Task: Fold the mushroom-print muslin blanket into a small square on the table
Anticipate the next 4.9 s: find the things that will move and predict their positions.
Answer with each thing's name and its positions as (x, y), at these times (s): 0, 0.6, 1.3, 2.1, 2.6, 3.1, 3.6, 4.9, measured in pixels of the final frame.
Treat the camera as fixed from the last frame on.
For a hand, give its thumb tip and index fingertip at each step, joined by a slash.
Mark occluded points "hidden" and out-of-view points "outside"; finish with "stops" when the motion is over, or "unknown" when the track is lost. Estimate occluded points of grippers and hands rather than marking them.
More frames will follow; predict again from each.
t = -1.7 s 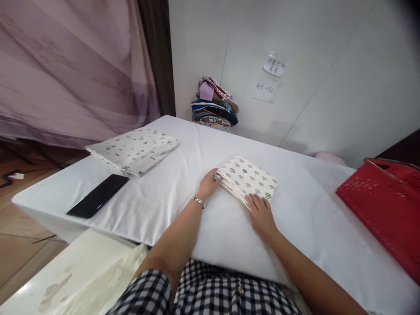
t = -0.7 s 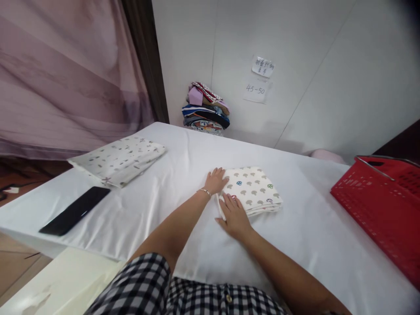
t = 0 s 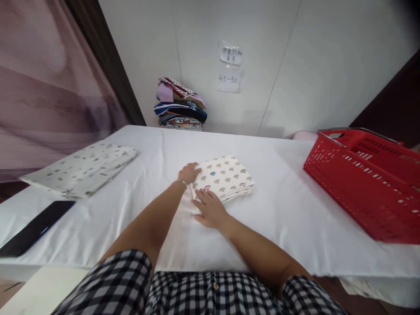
mushroom-print muslin blanket: (222, 179) (221, 181) (221, 181) (219, 148) (210, 186) (221, 190) (220, 191) (220, 187)
left hand: (200, 169)/(196, 163) (193, 208)/(207, 196) (219, 206)/(228, 189) (203, 145)/(197, 133) (200, 190)/(198, 187) (211, 201)/(212, 200) (182, 197)/(178, 187) (192, 199)/(190, 194)
right hand: (193, 216)/(191, 202) (248, 176)/(249, 172) (249, 175)/(247, 173) (251, 170)/(249, 168) (237, 179)/(240, 173) (251, 177)/(252, 171) (217, 203)/(215, 199) (223, 215)/(218, 210)

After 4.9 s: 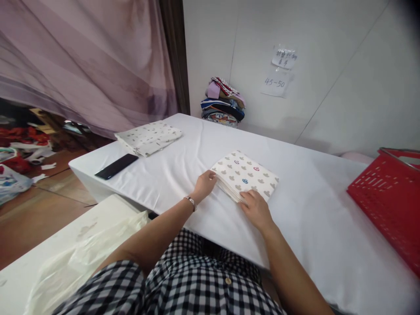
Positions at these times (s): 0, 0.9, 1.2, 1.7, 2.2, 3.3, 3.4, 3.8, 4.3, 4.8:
left hand: (217, 179)/(217, 175) (223, 178)/(221, 178) (219, 178)/(217, 179) (222, 170)/(219, 176) (222, 168)/(220, 173) (216, 174)/(213, 170) (218, 171)/(215, 169) (212, 171)/(209, 168) (216, 174)/(213, 174) (216, 174)/(219, 172)
right hand: (242, 202)/(239, 196) (242, 200)/(239, 195) (243, 201)/(238, 199) (240, 202)/(239, 197) (233, 189)/(233, 180) (234, 184)/(237, 186) (231, 185)/(234, 184) (234, 183)/(236, 182) (232, 183)/(236, 184) (227, 183)/(233, 184)

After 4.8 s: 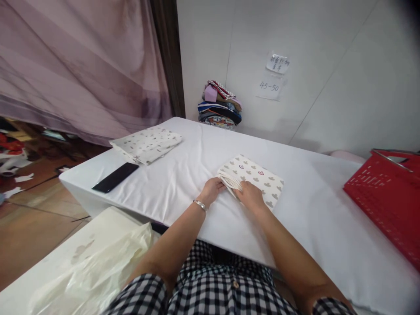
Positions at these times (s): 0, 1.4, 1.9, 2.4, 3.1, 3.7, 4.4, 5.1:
mushroom-print muslin blanket: (250, 180) (249, 182) (250, 181) (250, 180) (249, 182) (247, 184) (241, 185) (234, 174)
left hand: (224, 180)/(227, 177) (225, 178)/(222, 173) (225, 178)/(223, 174) (222, 176)/(221, 177) (217, 175)/(211, 174) (221, 178)/(215, 177) (228, 157)/(223, 150) (229, 201)/(228, 183)
right hand: (236, 189)/(241, 188) (233, 186)/(237, 187) (234, 184)/(238, 187) (234, 183)/(239, 187) (234, 181)/(238, 182) (230, 186)/(232, 184) (233, 175)/(235, 167) (252, 177)/(252, 175)

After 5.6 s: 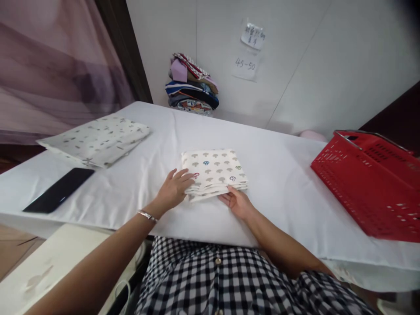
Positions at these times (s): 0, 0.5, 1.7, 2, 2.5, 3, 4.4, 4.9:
left hand: (186, 190)/(198, 183) (202, 190)/(205, 187) (204, 189)/(205, 190) (207, 190)/(209, 186) (206, 196)/(209, 196) (216, 197)/(218, 193) (206, 184)/(209, 184) (207, 182)/(207, 173)
right hand: (229, 186)/(228, 184) (244, 185)/(238, 182) (239, 189)/(233, 185) (240, 185)/(234, 184) (246, 190)/(237, 189) (241, 194)/(235, 190) (211, 186)/(207, 180) (215, 186)/(216, 174)

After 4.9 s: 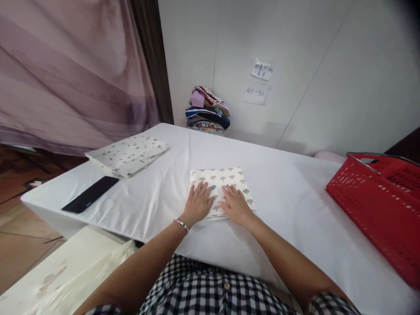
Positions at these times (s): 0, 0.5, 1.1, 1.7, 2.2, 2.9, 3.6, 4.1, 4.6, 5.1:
left hand: (212, 198)/(213, 188) (212, 198)/(213, 188) (213, 186)/(209, 176) (214, 186)/(209, 177) (224, 209)/(221, 195) (216, 197)/(213, 186) (206, 180)/(203, 172) (205, 181)/(203, 172) (203, 180)/(194, 171) (203, 186)/(199, 187)
right hand: (220, 202)/(221, 190) (225, 182)/(230, 173) (216, 178)/(222, 169) (229, 177)/(234, 170) (224, 185)/(226, 177) (237, 203)/(240, 192) (212, 209)/(213, 196) (225, 182)/(229, 174) (238, 188)/(242, 178) (243, 190)/(253, 181)

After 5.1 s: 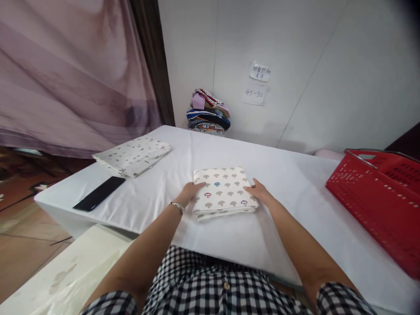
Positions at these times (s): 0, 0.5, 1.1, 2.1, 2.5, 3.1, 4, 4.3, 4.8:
mushroom-print muslin blanket: (223, 191) (221, 187) (233, 155) (224, 191) (224, 193) (225, 193) (225, 193) (224, 192) (229, 191)
left hand: (207, 184)/(202, 185) (208, 175)/(213, 177) (207, 161)/(207, 151) (203, 177)/(201, 182) (203, 176)/(199, 179) (204, 173)/(199, 168) (211, 177)/(201, 170) (206, 179)/(198, 173) (208, 188)/(203, 185)
right hand: (244, 187)/(254, 179) (243, 184)/(240, 184) (256, 166)/(257, 158) (238, 195)/(235, 188) (235, 193)/(233, 186) (222, 191)/(221, 183) (237, 179)/(241, 172) (247, 197)/(252, 187) (257, 192)/(260, 183)

